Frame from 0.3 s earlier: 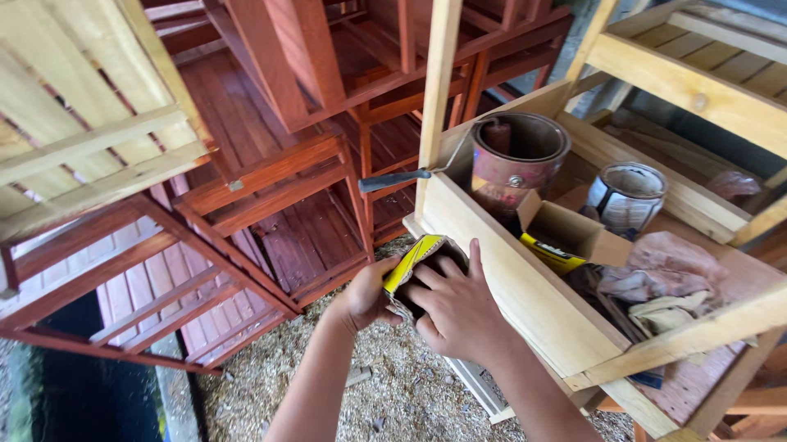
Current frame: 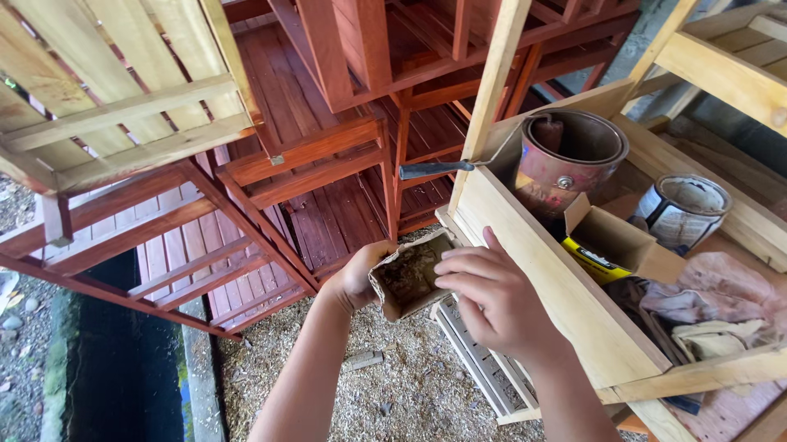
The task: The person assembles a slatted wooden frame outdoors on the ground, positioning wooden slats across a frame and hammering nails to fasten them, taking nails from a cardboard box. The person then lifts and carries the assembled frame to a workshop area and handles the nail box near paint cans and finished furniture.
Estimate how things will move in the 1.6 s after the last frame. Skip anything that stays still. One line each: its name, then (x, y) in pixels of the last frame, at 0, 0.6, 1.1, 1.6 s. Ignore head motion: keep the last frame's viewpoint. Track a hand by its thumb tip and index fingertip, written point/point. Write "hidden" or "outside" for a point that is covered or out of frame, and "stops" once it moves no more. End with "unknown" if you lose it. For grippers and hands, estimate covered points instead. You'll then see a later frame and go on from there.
torn yellow cardboard nail box: (414, 276) (425, 275) (436, 296) (626, 221)
left hand: (399, 247)/(419, 262) (406, 246)/(426, 265) (419, 260)/(432, 276) (450, 252)/(472, 271)
right hand: (461, 289)/(442, 286) (462, 289)/(446, 289) (490, 320)/(474, 250) (623, 253)/(682, 198)

